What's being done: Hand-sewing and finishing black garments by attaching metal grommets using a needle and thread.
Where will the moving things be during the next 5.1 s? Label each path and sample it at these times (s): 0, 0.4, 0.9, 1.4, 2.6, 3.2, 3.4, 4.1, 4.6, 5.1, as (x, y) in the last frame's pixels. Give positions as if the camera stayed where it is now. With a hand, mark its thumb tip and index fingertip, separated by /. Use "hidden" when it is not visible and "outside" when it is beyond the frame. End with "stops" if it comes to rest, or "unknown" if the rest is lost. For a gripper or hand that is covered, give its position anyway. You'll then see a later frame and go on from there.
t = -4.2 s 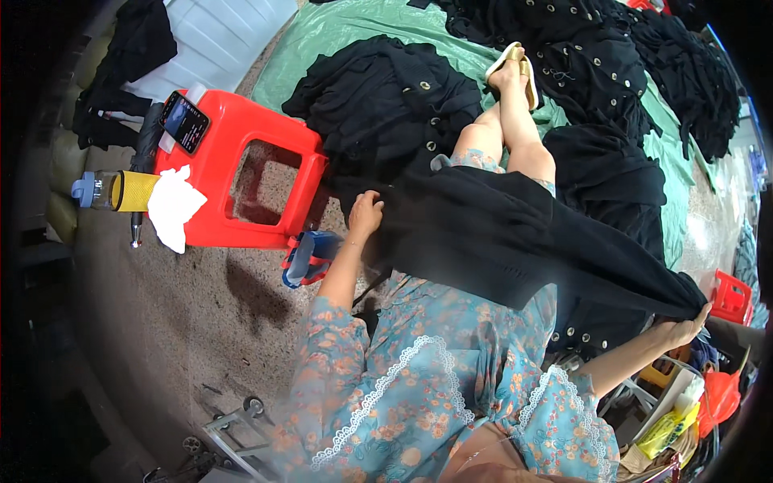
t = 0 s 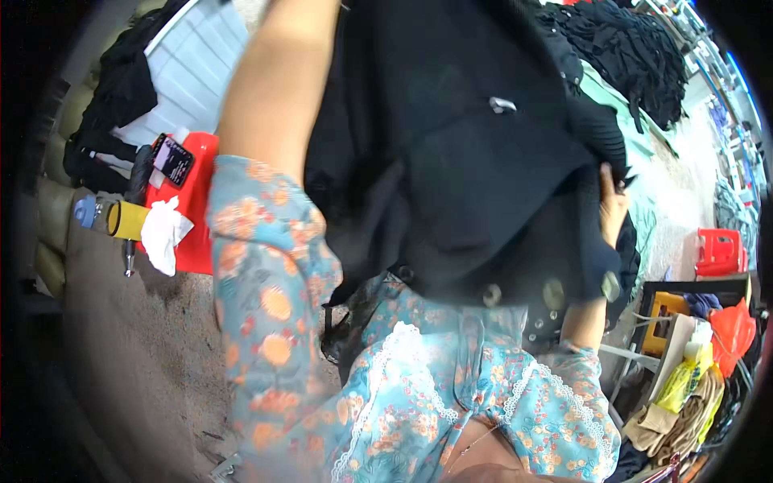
black buttoned cardigan: (465, 157) (432, 190) (435, 184) (446, 166) (433, 193) stops
small metal thread snips: (623, 184) (544, 242) (522, 232) (570, 218) (425, 234) (420, 258) (414, 258) (405, 239) (430, 213) (405, 232)
left hand: outside (402, 231)/(394, 189) (354, 166)/(342, 148) (384, 193)/(387, 186) (387, 252)/(389, 235) (391, 229)/(389, 232) (390, 232)/(387, 232) (387, 235)/(385, 236) (376, 238)/(374, 215) (396, 262)/(389, 246)
right hand: (596, 166)/(595, 165) (542, 241)/(543, 225) (522, 240)/(521, 223) (572, 224)/(577, 218) (419, 237)/(418, 230) (421, 268)/(411, 248) (418, 266)/(413, 244) (409, 248)/(419, 242) (430, 213)/(427, 216) (408, 230)/(409, 235)

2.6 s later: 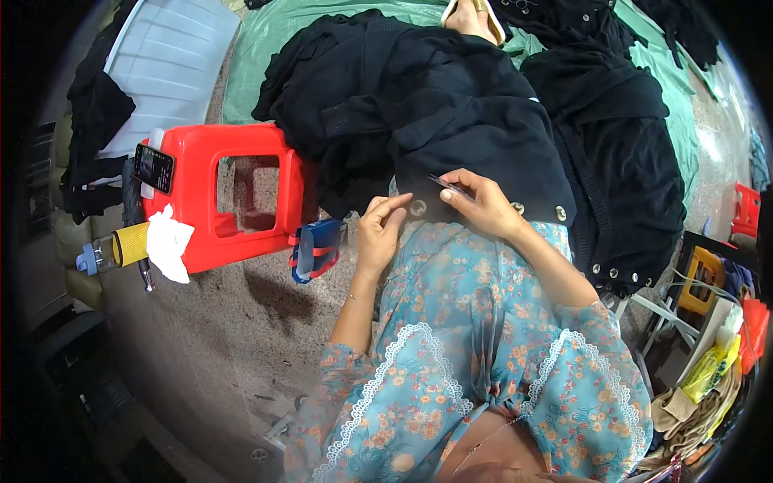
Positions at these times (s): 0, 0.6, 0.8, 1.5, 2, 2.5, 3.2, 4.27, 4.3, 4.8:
small metal thread snips: (449, 187) (445, 219) (438, 221) (426, 200) (452, 165) (425, 188) (445, 166) (407, 219) (407, 219) (413, 216)
left hand: (409, 212)/(408, 192) (409, 186)/(407, 189) (408, 191)/(405, 191) (405, 196)/(402, 198) (393, 200)/(386, 175) (420, 223)/(409, 206) (410, 223)/(404, 217) (395, 213)/(399, 211) stops
right hand: (443, 193)/(441, 183) (448, 230)/(434, 208) (444, 229)/(436, 205) (431, 211)/(442, 202) (452, 166)/(449, 167) (428, 187)/(430, 190) (451, 162)/(441, 176) (422, 229)/(427, 222) (422, 229)/(427, 223) (424, 221)/(436, 215)

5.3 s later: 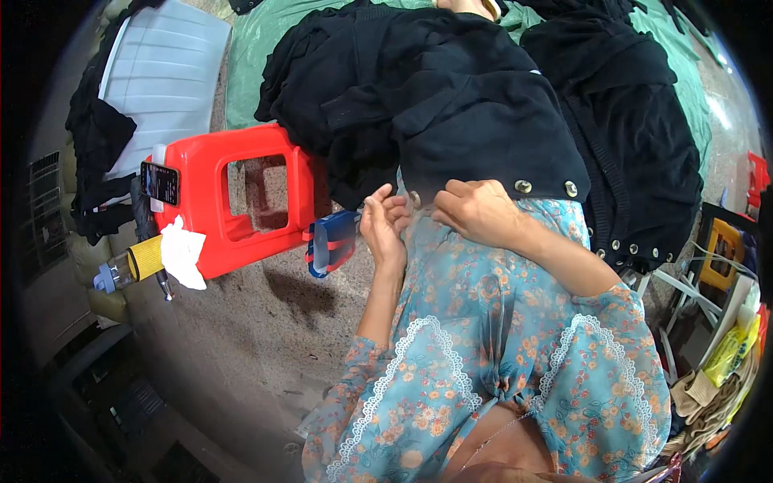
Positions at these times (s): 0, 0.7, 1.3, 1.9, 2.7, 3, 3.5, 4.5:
small metal thread snips: (428, 210) (441, 209) (441, 209) (416, 211) (433, 183) (474, 147) (453, 150) (435, 174)
left hand: (375, 194)/(392, 190) (423, 212)/(410, 202) (414, 211)/(408, 205) (403, 205)/(404, 206) (408, 205)/(408, 200) (411, 203)/(412, 202) (366, 204)/(363, 189) (409, 202)/(405, 198)
right hand: (436, 216)/(450, 208) (453, 214)/(457, 201) (451, 216)/(455, 203) (428, 210)/(440, 204) (443, 183)/(450, 181) (481, 152)/(484, 150) (463, 149)/(460, 157) (441, 174)/(446, 173)

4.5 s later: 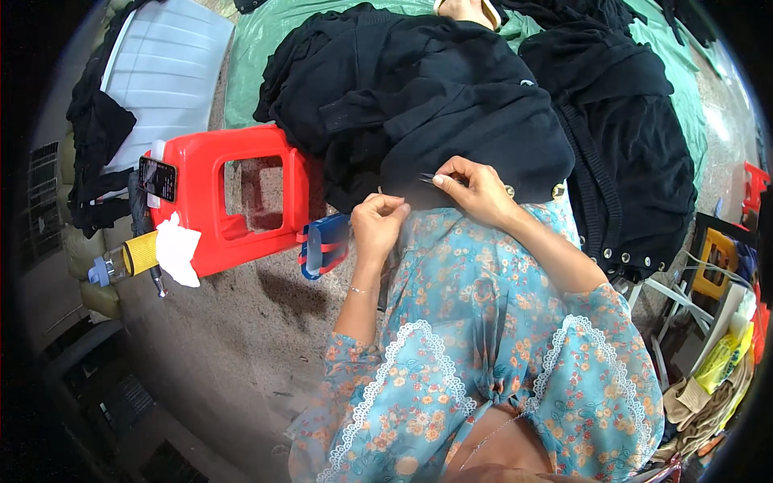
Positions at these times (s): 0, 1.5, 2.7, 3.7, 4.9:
small metal thread snips: (430, 179) (492, 139) (488, 154) (465, 163) (451, 191)
left hand: (403, 207)/(399, 202) (442, 195)/(437, 184) (464, 195)/(462, 187) (439, 200)/(440, 191) (430, 187)/(429, 188)
right hand: (436, 180)/(440, 178) (503, 140)/(492, 148) (495, 155)/(490, 162) (474, 169)/(473, 170) (456, 197)/(463, 191)

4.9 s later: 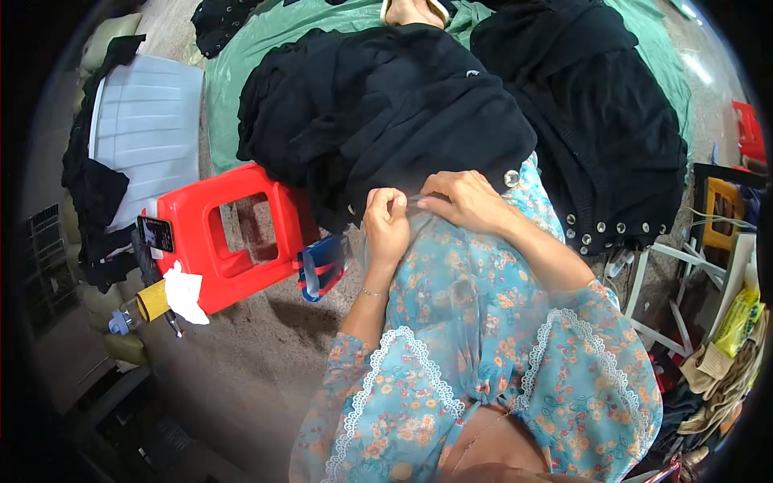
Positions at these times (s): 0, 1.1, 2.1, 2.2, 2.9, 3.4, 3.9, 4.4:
black buttoned cardigan: (411, 128) (395, 126) (394, 129) (394, 129) (393, 128) (390, 128) (390, 125) (386, 119)
small metal thread snips: (418, 198) (417, 152) (386, 176) (386, 176) (386, 210) (384, 204) (426, 120) (386, 133)
left hand: (400, 197)/(400, 198) (347, 220)/(341, 205) (388, 212)/(382, 204) (387, 211)/(382, 204) (374, 201)/(377, 207) (378, 203)/(374, 208) (381, 205)/(379, 189) (395, 192)/(391, 179)
right hand: (423, 203)/(431, 195) (423, 149)/(421, 163) (391, 174)/(396, 181) (391, 175)/(396, 181) (393, 215)/(407, 207) (398, 213)/(397, 204) (435, 122)/(427, 129) (392, 130)/(389, 141)

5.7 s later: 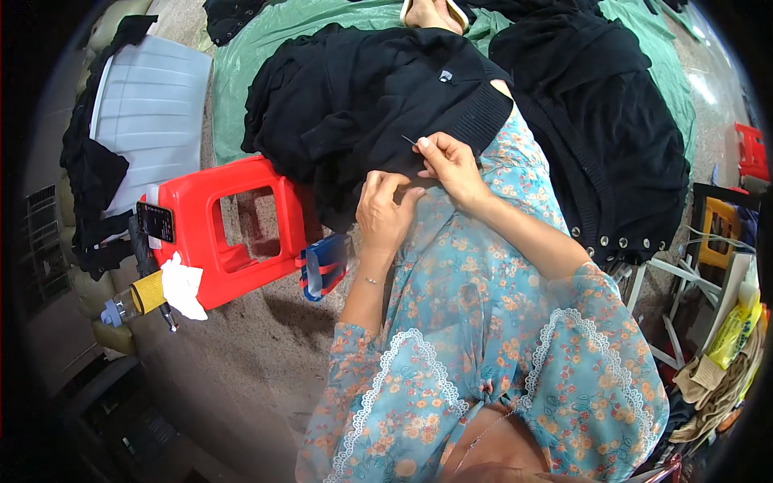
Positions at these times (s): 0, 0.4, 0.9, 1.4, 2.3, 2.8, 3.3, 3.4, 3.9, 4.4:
small metal thread snips: (412, 141) (411, 133) (398, 154) (393, 167) (399, 204) (403, 200) (431, 139) (454, 139) (450, 176) (450, 154)
left hand: (415, 189)/(405, 178) (420, 190)/(408, 179) (409, 202)/(395, 198) (402, 206)/(396, 205) (388, 197)/(385, 203) (389, 196)/(391, 204) (354, 199)/(373, 213) (328, 209)/(352, 218) (412, 208)/(396, 182) (358, 201)/(367, 182)
right hand: (419, 141)/(414, 152) (419, 132)/(412, 141) (405, 152)/(406, 161) (400, 167)/(403, 171) (414, 212)/(416, 205) (413, 206)/(428, 199) (433, 151)/(443, 141) (425, 159)/(445, 124) (441, 193)/(437, 180) (441, 167)/(440, 169)

